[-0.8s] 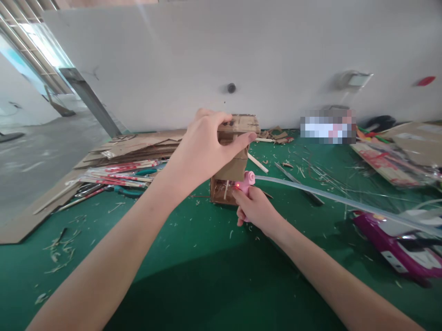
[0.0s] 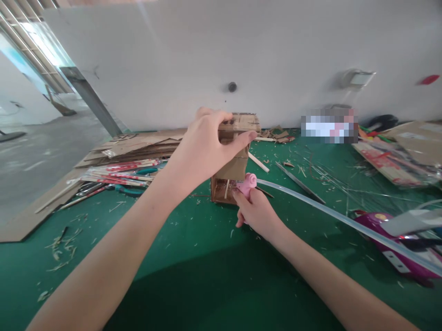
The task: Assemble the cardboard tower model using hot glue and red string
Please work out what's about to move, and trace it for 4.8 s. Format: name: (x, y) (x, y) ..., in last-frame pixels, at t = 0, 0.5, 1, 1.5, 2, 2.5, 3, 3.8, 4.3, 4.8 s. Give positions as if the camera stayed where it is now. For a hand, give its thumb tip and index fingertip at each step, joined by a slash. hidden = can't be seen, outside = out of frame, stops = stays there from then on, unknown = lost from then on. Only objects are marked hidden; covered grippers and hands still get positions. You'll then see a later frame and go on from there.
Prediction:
pink hot glue gun: (247, 186) (248, 186) (247, 186) (248, 186) (251, 184) (259, 176) (255, 178) (253, 178) (252, 178) (258, 177)
left hand: (254, 135)/(237, 123) (252, 135)/(236, 123) (250, 133)/(235, 124) (250, 134)/(234, 123) (248, 133)/(234, 121) (244, 128)/(230, 119) (244, 129)/(229, 118) (251, 134)/(232, 119) (252, 136)/(235, 119) (251, 134)/(231, 120)
right hand: (234, 191)/(240, 211) (234, 192)/(238, 209) (233, 193)/(235, 204) (233, 193)/(234, 200) (237, 191)/(241, 201) (250, 186)/(254, 196) (247, 187)/(253, 199) (243, 188)/(249, 198) (241, 187)/(249, 199) (247, 187)/(252, 198)

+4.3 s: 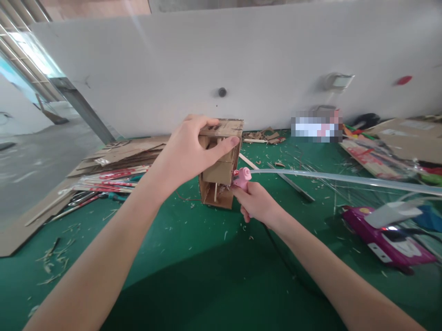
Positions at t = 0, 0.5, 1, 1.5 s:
cardboard tower model: (220, 165) (216, 165) (215, 166) (215, 155)
pink hot glue gun: (242, 179) (247, 178) (246, 180) (264, 168)
left hand: (235, 141)/(220, 125) (233, 139)/(216, 126) (222, 146)/(216, 125) (212, 138)/(211, 117)
right hand: (232, 189)/(239, 200) (237, 189)/(242, 199) (239, 192)/(247, 201) (257, 179)/(260, 185)

